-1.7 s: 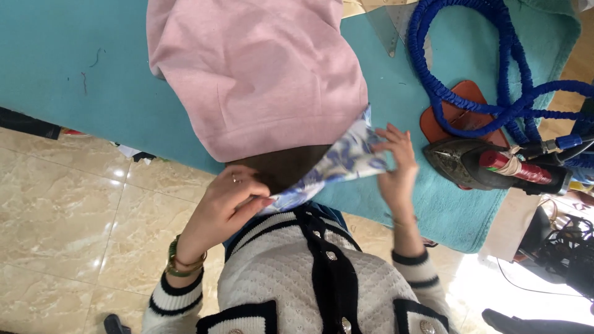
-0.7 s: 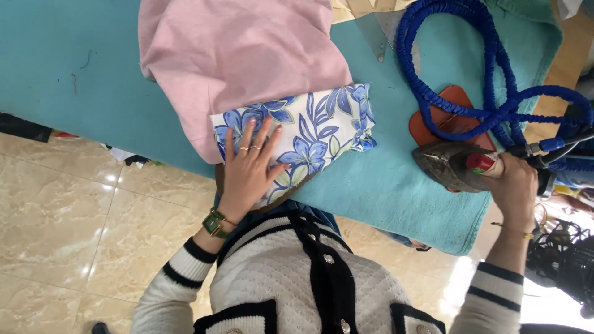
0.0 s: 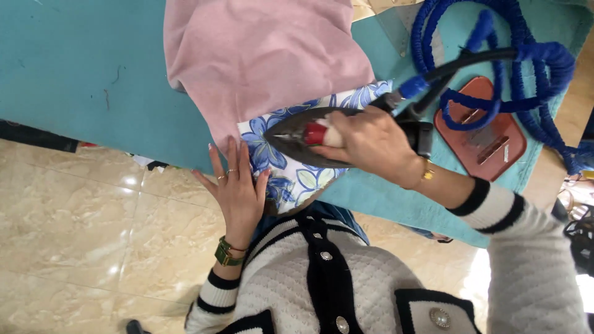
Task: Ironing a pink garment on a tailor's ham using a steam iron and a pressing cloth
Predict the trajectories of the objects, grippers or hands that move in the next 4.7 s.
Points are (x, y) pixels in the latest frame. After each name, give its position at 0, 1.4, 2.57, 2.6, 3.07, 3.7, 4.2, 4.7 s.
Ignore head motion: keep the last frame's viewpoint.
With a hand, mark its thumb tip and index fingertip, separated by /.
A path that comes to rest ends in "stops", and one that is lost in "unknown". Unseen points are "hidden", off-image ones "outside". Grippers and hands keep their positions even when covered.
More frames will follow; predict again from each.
blue floral pressing cloth: (297, 172) (297, 172) (297, 172) (297, 172) (297, 172) (297, 172) (336, 142) (154, 41)
steam iron with red handle: (334, 137) (317, 131) (340, 129) (335, 129) (344, 128) (454, 169) (509, 164) (506, 167)
left hand: (270, 167)/(245, 142) (288, 166)/(255, 125) (272, 156)/(244, 121) (272, 154)/(244, 120) (279, 151)/(251, 116) (299, 128)/(276, 106) (281, 121)/(277, 125) (75, 56)/(70, 42)
right hand: (317, 151)/(335, 123) (275, 150)/(302, 126) (308, 147)/(331, 121) (299, 147)/(322, 122) (316, 148)/(338, 121) (439, 171)/(457, 162) (505, 154)/(528, 164) (416, 178)/(438, 151)

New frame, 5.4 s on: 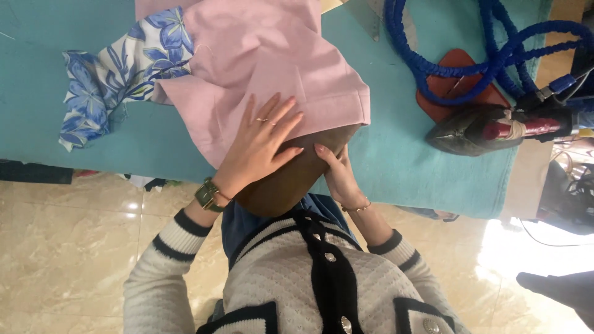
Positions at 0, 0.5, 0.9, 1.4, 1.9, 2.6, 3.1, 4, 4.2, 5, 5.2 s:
pink garment: (260, 70) (261, 66) (266, 47) (290, 21) (264, 60) (236, 76) (233, 82) outside outside (295, 40) (293, 42)
brown tailor's ham: (290, 172) (287, 175) (286, 165) (300, 146) (326, 168) (361, 162) (361, 162) (361, 162) (361, 162) (363, 167) (363, 173)
left hand: (305, 148)/(305, 114) (302, 109)/(311, 99) (289, 73)/(297, 64) (207, 10)/outside (196, 44)/(209, 39) (169, 96)/(166, 61) (154, 140)/(161, 118) outside (262, 62)/(273, 50) (282, 106)/(283, 97) (284, 100)/(287, 91)
right hand: (317, 143)/(333, 122) (313, 151)/(310, 140) (331, 137)/(316, 131) (365, 109)/(352, 108) (358, 129)/(339, 130) (307, 125)/(314, 97) (324, 130)/(314, 114) outside outside (378, 148)/(390, 141) (387, 140)/(378, 144)

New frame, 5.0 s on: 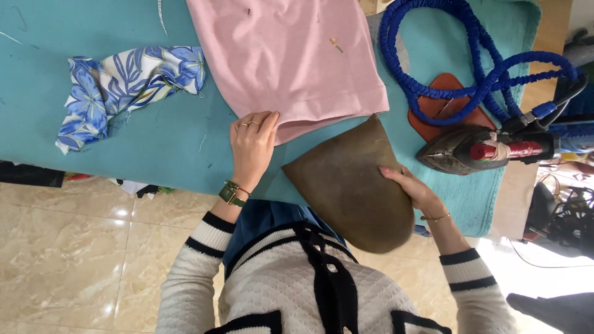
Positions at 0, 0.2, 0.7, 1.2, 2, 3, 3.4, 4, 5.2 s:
blue floral pressing cloth: (128, 85) (128, 85) (128, 85) (128, 85) (128, 85) (128, 85) (128, 85) (128, 85) (213, 100)
brown tailor's ham: (353, 184) (353, 189) (341, 168) (329, 142) (334, 142) (323, 152) stops
left hand: (277, 122)/(279, 113) (280, 117)/(283, 108) (264, 119)/(271, 115) (257, 136)/(261, 125) (270, 135)/(258, 140) (279, 155)/(283, 133) (257, 166)/(265, 150) (284, 161)/(286, 139) (254, 175)/(257, 160)
right hand: (368, 165)/(380, 159) (377, 158)/(369, 161) (382, 142)/(364, 146) (362, 147)/(352, 141) (360, 152)/(353, 149) (351, 112)/(345, 88) (384, 108)/(382, 84) (331, 143)/(337, 110) (309, 191)/(316, 143)

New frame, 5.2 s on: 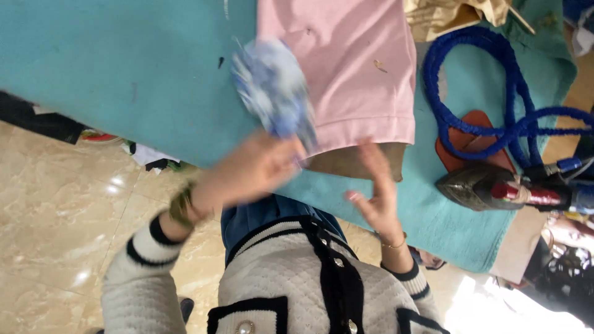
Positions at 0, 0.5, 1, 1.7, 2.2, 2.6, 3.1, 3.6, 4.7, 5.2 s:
blue floral pressing cloth: (274, 91) (342, 200) (365, 148) (360, 139) (370, 140) (329, 146) stops
steam iron with red handle: (499, 189) (499, 189) (499, 189) (499, 189) (499, 189) (494, 189) (370, 141) (360, 130) (342, 135) (421, 135)
left hand: (295, 170)/(302, 156) (315, 187)/(317, 184) (310, 127)/(310, 122) (340, 150)/(348, 121) (342, 152)/(342, 124) (313, 148)/(311, 121) (288, 137)/(289, 113) (272, 133)/(268, 114) (257, 128)/(258, 115) (307, 147)/(298, 119)
right hand: (344, 195)/(359, 151) (369, 216)/(368, 213) (425, 120)/(426, 117) (337, 157)/(341, 122) (456, 176)/(491, 152) (492, 197)/(506, 172) (340, 149)/(358, 129) (327, 142)/(350, 125) (300, 148)/(325, 127) (406, 137)/(430, 124)

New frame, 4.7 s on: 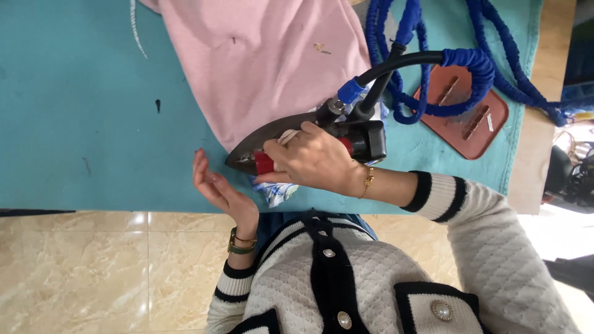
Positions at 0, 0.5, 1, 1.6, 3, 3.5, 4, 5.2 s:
blue floral pressing cloth: (278, 188) (278, 188) (278, 188) (278, 188) (278, 188) (278, 188) (278, 188) (102, 139)
steam iron with red handle: (299, 150) (387, 115) (295, 141) (332, 134) (311, 144) (368, 111) (403, 140) (497, 138)
left hand: (209, 177)/(206, 161) (272, 168)/(253, 144) (224, 175)/(214, 152) (210, 176)/(206, 149) (219, 162)/(224, 142) (258, 159)/(250, 140) (272, 152)/(259, 135) (15, 173)/(23, 163)
right hand: (258, 182)/(277, 151) (370, 124)/(391, 102) (252, 170)/(268, 138) (299, 157)/(317, 130) (273, 179)/(292, 149) (348, 128)/(371, 105) (394, 166)/(400, 135) (461, 139)/(467, 112)

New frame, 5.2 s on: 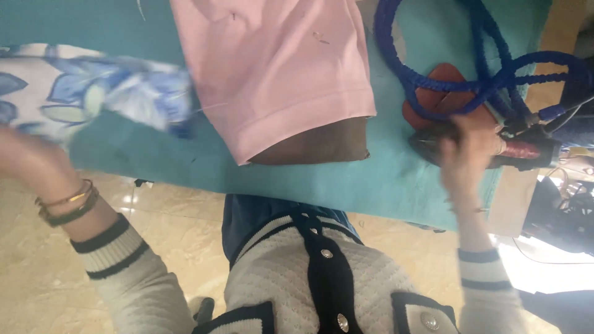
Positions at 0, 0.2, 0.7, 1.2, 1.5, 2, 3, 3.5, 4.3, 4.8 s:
pink garment: (278, 70) (278, 70) (278, 68) (278, 84) (272, 87) (267, 87) (274, 86) (273, 96) stops
blue floral pressing cloth: (88, 93) (94, 107) (94, 107) (94, 107) (94, 107) (94, 107) (94, 107) (86, 102) (87, 100) (257, 195)
brown tailor's ham: (320, 144) (320, 144) (309, 147) (297, 172) (303, 172) (311, 175) stops
left hand: outside (156, 94)/(115, 66) (242, 144)/(247, 123) (182, 162)/(185, 143) (230, 183)/(222, 156) (334, 148)/(339, 117) (267, 157)/(258, 127) (128, 92)/(94, 82) (110, 82)/(111, 81) (249, 249)/(252, 243)
right hand: (447, 145)/(456, 117) (374, 142)/(376, 128) (346, 140)/(347, 130) (355, 163)/(356, 149) (346, 164)/(343, 156) (357, 134)/(349, 103) (346, 145)/(353, 114) (349, 160)/(360, 127) (297, 203)/(297, 162) (268, 264)/(261, 239)

